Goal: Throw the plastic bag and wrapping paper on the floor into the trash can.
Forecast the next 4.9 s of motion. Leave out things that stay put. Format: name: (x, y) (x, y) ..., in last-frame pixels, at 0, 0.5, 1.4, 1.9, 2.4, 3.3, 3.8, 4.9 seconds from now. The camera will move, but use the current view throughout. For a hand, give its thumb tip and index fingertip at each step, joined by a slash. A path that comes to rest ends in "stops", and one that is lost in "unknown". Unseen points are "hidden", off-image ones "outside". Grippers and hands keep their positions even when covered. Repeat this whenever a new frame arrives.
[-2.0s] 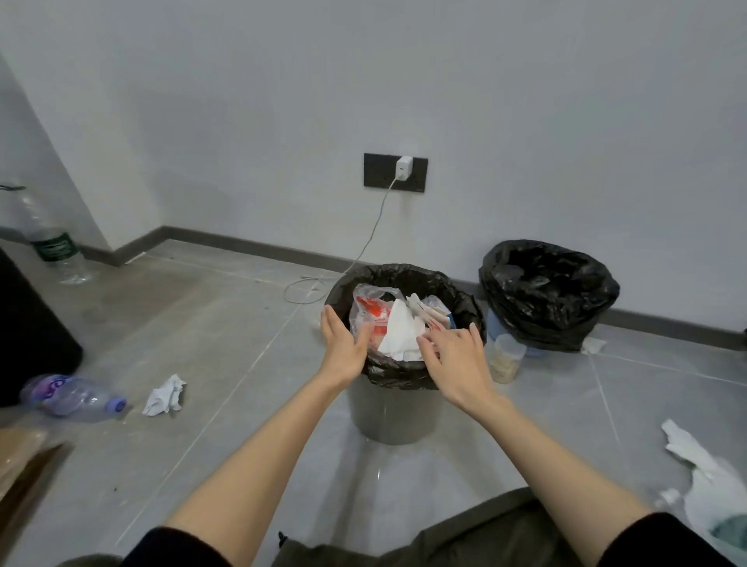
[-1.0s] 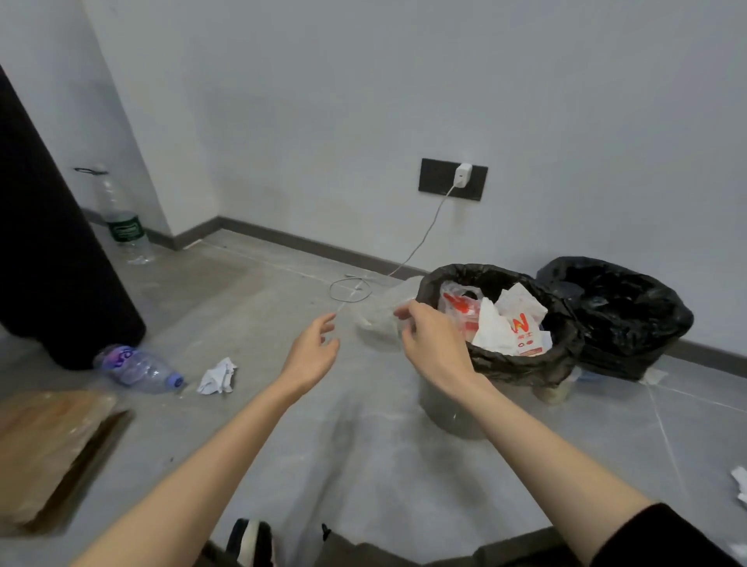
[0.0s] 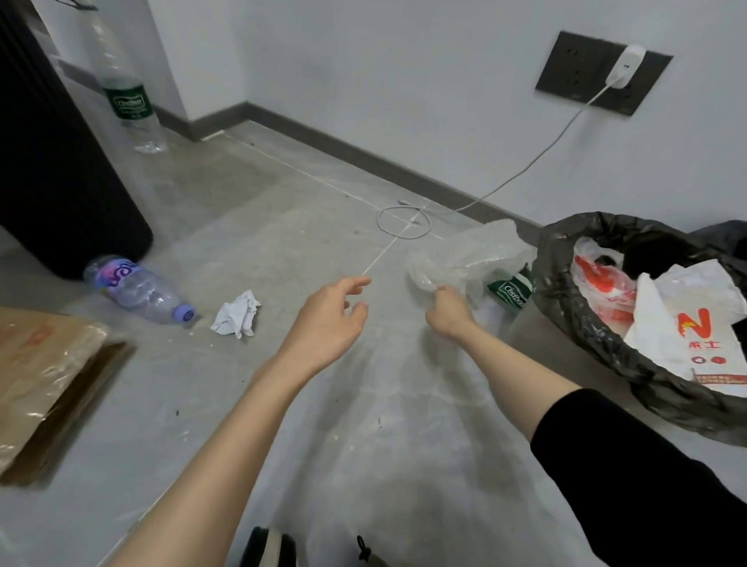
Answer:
clear plastic bag with green label: (473, 264) (392, 322) (523, 293) (736, 183) (706, 281) outside (602, 279) (607, 293)
left hand: (362, 298)/(369, 273) (394, 356)/(324, 245) (508, 326)/(547, 211) (741, 307)/(517, 217) outside outside/(702, 234) (654, 353)/(577, 266) (592, 319)/(555, 256)
right hand: (438, 310)/(439, 297) (446, 297)/(438, 302) (512, 428)/(538, 299) outside outside outside (623, 338)/(618, 280) (704, 283)/(662, 261)

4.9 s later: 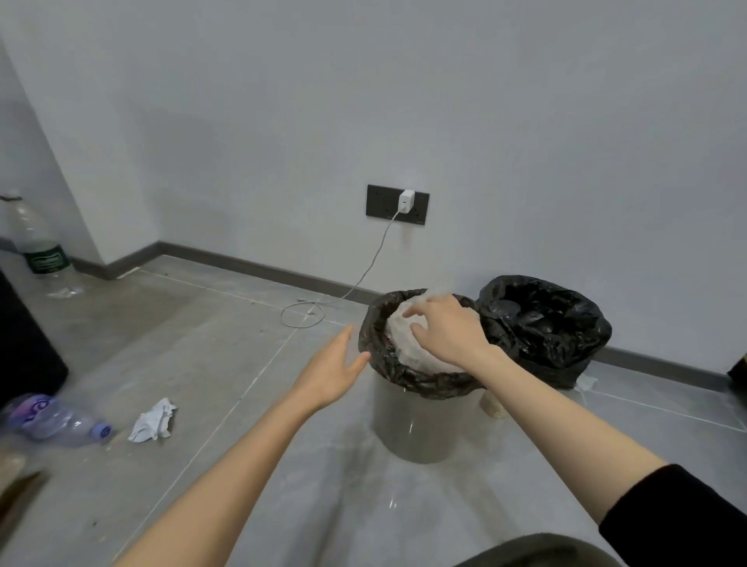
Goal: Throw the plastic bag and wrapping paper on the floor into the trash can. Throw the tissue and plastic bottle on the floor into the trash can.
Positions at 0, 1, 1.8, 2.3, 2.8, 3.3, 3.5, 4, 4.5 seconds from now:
clear plastic bag with green label: (411, 337) (437, 319) stops
crumpled white paper: (153, 421) (154, 418) (191, 430) (330, 321) (463, 318) (473, 366) (485, 358) stops
left hand: (368, 351)/(351, 321) (158, 440)/(160, 417) (179, 431)/(188, 421) (319, 328)/(318, 323) (457, 321)/(451, 315) (463, 362)/(467, 353) (465, 355)/(471, 347) (536, 360)/(546, 342) (698, 475)/(706, 458)
right hand: (415, 320)/(403, 313) (259, 402)/(250, 396) (264, 406)/(250, 401) (384, 352)/(369, 344) (489, 351)/(485, 340) (506, 369)/(505, 351) (507, 373)/(505, 349) (588, 398)/(579, 375) (745, 543)/(729, 515)

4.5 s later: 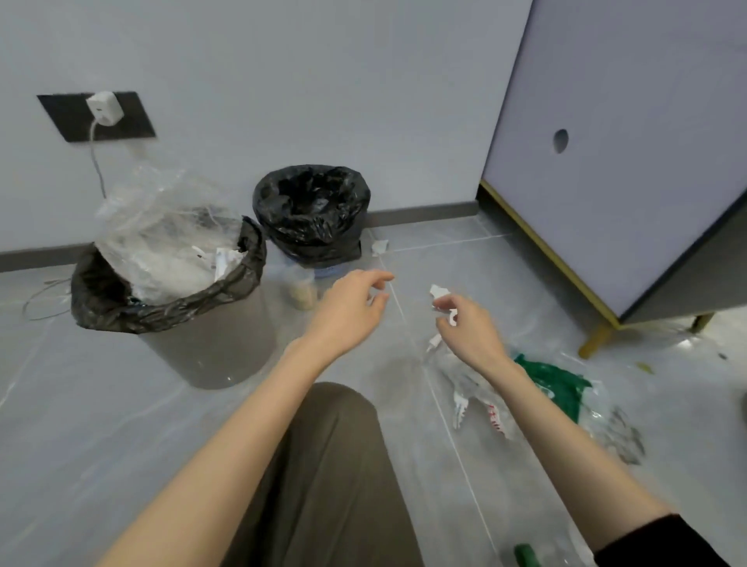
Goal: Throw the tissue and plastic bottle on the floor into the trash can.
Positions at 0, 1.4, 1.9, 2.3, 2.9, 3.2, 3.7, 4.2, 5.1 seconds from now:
green and white plastic wrapper with red lettering: (537, 392) (436, 296) (376, 290) (347, 282) (362, 287) (330, 257) (161, 181) (173, 275) (202, 291)
left hand: (385, 287)/(394, 271) (403, 286)/(365, 293) (390, 277)/(360, 270) (351, 290)/(328, 280) (356, 297)/(350, 297) (325, 259)/(321, 244) (110, 284)/(87, 254) (140, 293)/(85, 270) (137, 294)/(88, 270)
right hand: (441, 318)/(434, 304) (457, 300)/(446, 285) (395, 319)/(383, 301) (386, 323)/(369, 307) (366, 352)/(357, 243) (321, 280)/(322, 223) (150, 206)/(163, 157) (171, 288)/(181, 269) (195, 306)/(209, 292)

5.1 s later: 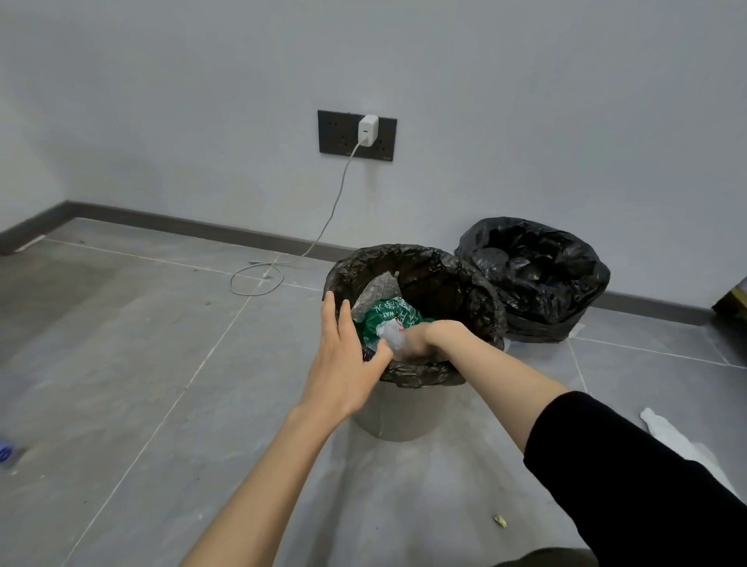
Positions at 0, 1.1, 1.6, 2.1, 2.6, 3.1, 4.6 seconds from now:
green and white plastic wrapper with red lettering: (391, 325) (406, 305) (401, 298) stops
large white tissue: (706, 462) (706, 462) (706, 462) (706, 462) (706, 462) (715, 524) (702, 519)
left hand: (386, 337)/(344, 294) (382, 333)/(368, 281) (493, 325)/(492, 273) (670, 411)/(664, 367) (668, 491)/(662, 464) (650, 490)/(649, 470) (678, 504)/(667, 449)
right hand: (402, 351)/(410, 336) (421, 331)/(391, 322) (556, 332)/(523, 307) (716, 466)/(690, 436) (704, 536)/(700, 503) (698, 547)/(697, 544) (680, 491)/(660, 479)

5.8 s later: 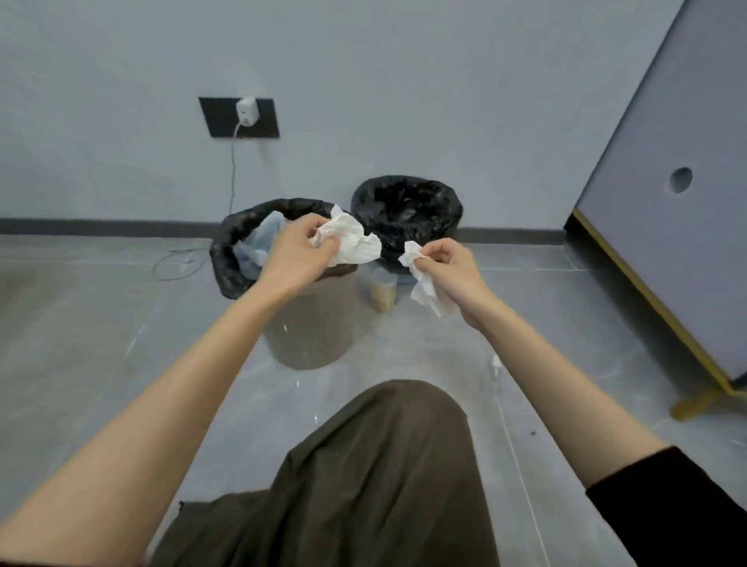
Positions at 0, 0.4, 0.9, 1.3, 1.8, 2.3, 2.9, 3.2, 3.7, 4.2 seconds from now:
large white tissue: (348, 238) (271, 225) (296, 264) (286, 250) (106, 244) stops
small white tissue: (421, 278) (322, 209) (326, 265) (326, 257) (154, 238) stops
gray trash can with black liner: (298, 286) (298, 286) (298, 286) (298, 286) (300, 287) (240, 284) (172, 268) (167, 266) stops
left hand: (335, 238)/(341, 232) (255, 221)/(259, 213) (292, 260)/(292, 248) (295, 259)/(280, 220) (276, 297)/(266, 251) (211, 293)/(200, 262) (158, 281)/(141, 257) (145, 272)/(131, 257) (196, 244)/(200, 230) (329, 235)/(333, 223)
right hand: (416, 261)/(419, 258) (319, 206)/(317, 204) (330, 272)/(317, 283) (342, 242)/(319, 240) (345, 288)/(345, 262) (268, 292)/(258, 264) (192, 289)/(175, 262) (196, 286)/(178, 262) (309, 260)/(296, 249) (413, 248)/(407, 221)

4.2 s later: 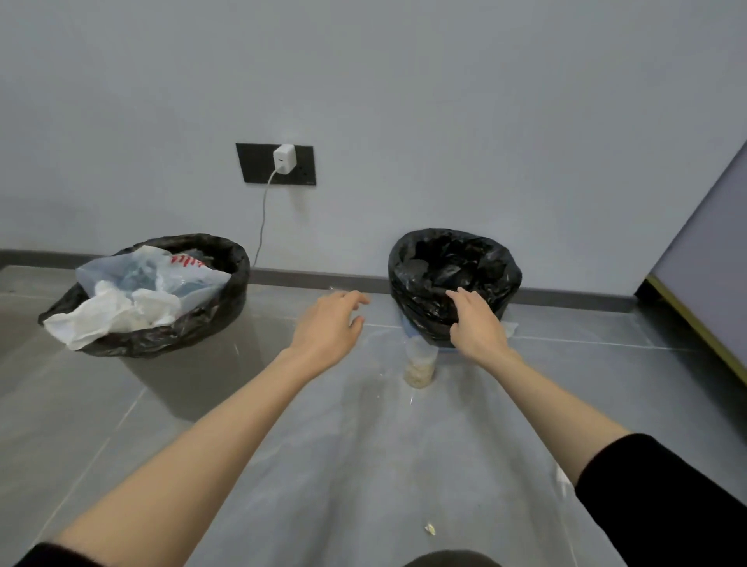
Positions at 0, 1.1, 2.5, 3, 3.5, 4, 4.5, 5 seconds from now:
blue mesh trash can with black liner: (453, 283) (448, 337) (444, 375) (432, 394) (427, 397) stops
small clear plastic jar: (420, 362) (420, 362) (363, 310) (425, 394) (418, 426) hidden hidden hidden
small spray bottle with white cap: (563, 479) (563, 479) (563, 479) (563, 479) (563, 479) (549, 478) (536, 477) (568, 410)
left hand: (361, 311)/(367, 295) (373, 390)/(372, 364) (388, 323)/(356, 269) (434, 414)/(422, 362) (394, 393)/(403, 371) (464, 432)/(457, 415) (453, 436)/(457, 422) (449, 434)/(455, 421)
right hand: (461, 325)/(453, 289) (441, 358)/(432, 350) (427, 411)/(420, 396) (430, 463)/(420, 436) (429, 456)/(422, 443) (550, 469)/(540, 448) (540, 508)/(545, 499) (560, 430)/(575, 451)

